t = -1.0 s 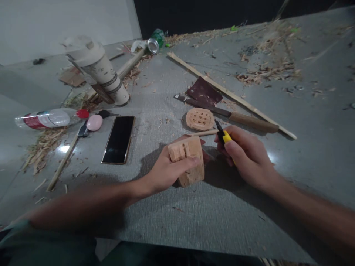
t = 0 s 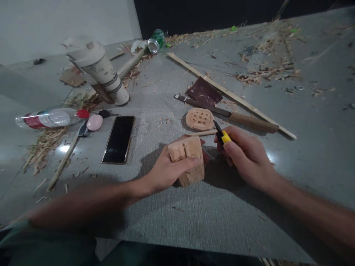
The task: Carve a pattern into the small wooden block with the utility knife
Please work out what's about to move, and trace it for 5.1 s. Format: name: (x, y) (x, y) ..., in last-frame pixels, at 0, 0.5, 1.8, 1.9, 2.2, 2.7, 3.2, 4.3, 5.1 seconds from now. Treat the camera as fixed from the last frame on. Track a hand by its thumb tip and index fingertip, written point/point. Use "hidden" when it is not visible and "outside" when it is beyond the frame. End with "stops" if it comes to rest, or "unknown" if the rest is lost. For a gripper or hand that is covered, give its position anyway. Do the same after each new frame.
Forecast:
carved rectangular wooden block: (187, 160) (187, 160) (187, 160) (188, 160) (186, 160) (188, 161) (195, 181) (193, 169) (230, 215)
yellow utility knife: (227, 140) (227, 140) (223, 137) (222, 138) (234, 146) stops
small chisel with pale wooden handle: (205, 133) (205, 133) (205, 133) (205, 133) (205, 133) (205, 133) (195, 138) (201, 132) (207, 128)
left hand: (203, 158)/(203, 147) (205, 157)/(204, 146) (204, 157)/(204, 146) (203, 157)/(203, 146) (203, 157)/(203, 146) (204, 158)/(203, 146) (209, 200)/(224, 181) (210, 171)/(210, 147) (211, 228)/(231, 201)
right hand: (221, 141)/(218, 148) (220, 141)/(217, 147) (215, 138)/(219, 136) (220, 131)/(225, 128) (236, 121)/(237, 116) (233, 121)/(231, 120) (215, 141)/(215, 136) (215, 146)/(206, 140) (222, 135)/(218, 135)

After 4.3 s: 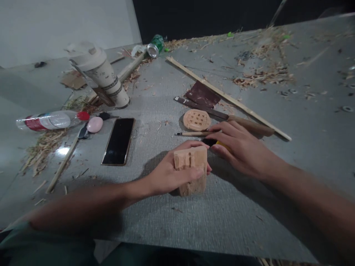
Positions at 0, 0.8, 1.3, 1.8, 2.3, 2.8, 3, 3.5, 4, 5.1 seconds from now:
carved rectangular wooden block: (191, 169) (228, 214) (186, 124) (174, 142) (179, 152) (178, 152) (178, 152) (177, 150) (177, 150) (163, 138)
small chisel with pale wooden handle: (199, 134) (205, 129) (226, 125) (244, 121) (230, 134) (222, 138) (218, 145) (214, 157) (218, 148) (190, 122)
left hand: (207, 172)/(208, 148) (209, 227)/(228, 201) (184, 139)/(179, 122) (174, 131)/(165, 116) (182, 138)/(180, 128) (182, 137)/(180, 128) (181, 137)/(180, 127) (181, 136)/(176, 125) (179, 136)/(174, 121) (165, 127)/(171, 118)
right hand: (212, 147)/(204, 142) (219, 137)/(215, 137) (234, 124)/(232, 127) (257, 114)/(268, 107) (238, 126)/(252, 114) (229, 132)/(238, 121) (226, 142)/(233, 129) (214, 162)/(207, 160) (218, 153)/(214, 149) (185, 126)/(181, 129)

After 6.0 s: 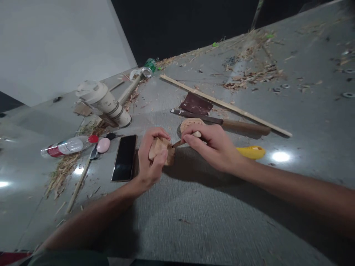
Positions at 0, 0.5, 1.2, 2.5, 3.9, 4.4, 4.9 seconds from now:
carved rectangular wooden block: (163, 151) (168, 155) (169, 160) (164, 162) (163, 158) stops
small chisel with pale wooden handle: (187, 139) (185, 138) (183, 143) (175, 139) (168, 138) stops
long metal blade with brown wooden handle: (221, 123) (221, 123) (221, 123) (213, 118) (196, 111) (205, 91) (197, 113)
left hand: (167, 149)/(168, 140) (165, 143)/(176, 138) (176, 151)/(177, 156) (176, 147)/(171, 154) (171, 145)/(167, 153) stops
right hand: (183, 136)/(182, 143) (178, 140)/(180, 148) (173, 148)/(173, 150) (216, 122)/(217, 121) (206, 120)/(221, 135) (214, 107)/(228, 127) (207, 119)/(224, 135)

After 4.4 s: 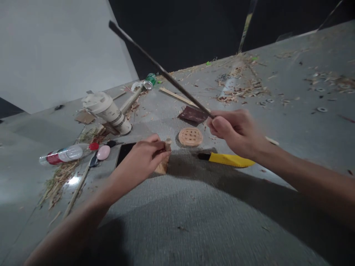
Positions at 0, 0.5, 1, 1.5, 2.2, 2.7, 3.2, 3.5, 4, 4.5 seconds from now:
carved rectangular wooden block: (163, 165) (162, 166) (161, 166) (171, 166) (169, 168) (175, 189) (171, 185) (172, 177) (172, 184) (172, 185)
small chisel with pale wooden handle: (168, 146) (167, 146) (166, 146) (156, 140) (165, 146) (184, 166) (179, 173) (179, 172) (183, 165) (183, 164)
long metal blade with brown wooden handle: (200, 106) (194, 124) (193, 125) (214, 123) (212, 127) (216, 132) stops
left hand: (170, 150)/(165, 160) (169, 150)/(167, 159) (168, 151)/(164, 159) (170, 147)/(174, 149) (176, 157)/(178, 160) (185, 179)/(191, 179) (187, 183)/(185, 184) (185, 179)/(182, 180) (182, 173)/(180, 175) (183, 175)/(185, 176)
right hand: (207, 120)/(220, 136) (202, 129)/(217, 143) (197, 129)/(207, 143) (207, 125)/(219, 128) (207, 130)/(219, 129) (182, 173)/(178, 172) (181, 177)/(181, 183) (184, 167)/(187, 173) (185, 164)/(186, 168) (182, 166)/(182, 171)

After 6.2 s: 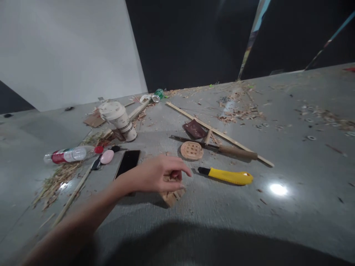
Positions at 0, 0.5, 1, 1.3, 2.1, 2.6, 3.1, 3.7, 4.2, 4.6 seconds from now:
carved rectangular wooden block: (173, 194) (174, 192) (161, 207) (169, 175) (177, 188) stops
yellow utility knife: (226, 176) (226, 176) (226, 176) (221, 174) (204, 173) (201, 178) (202, 180) (201, 183) (199, 181) (196, 180)
left hand: (185, 187)/(189, 181) (182, 184)/(190, 180) (164, 204)/(162, 195) (170, 171)/(175, 167) (182, 186)/(181, 162) (189, 188)/(183, 180) (189, 190)/(184, 177) (193, 188)/(190, 185) (192, 185)/(187, 181) (189, 181)/(186, 178)

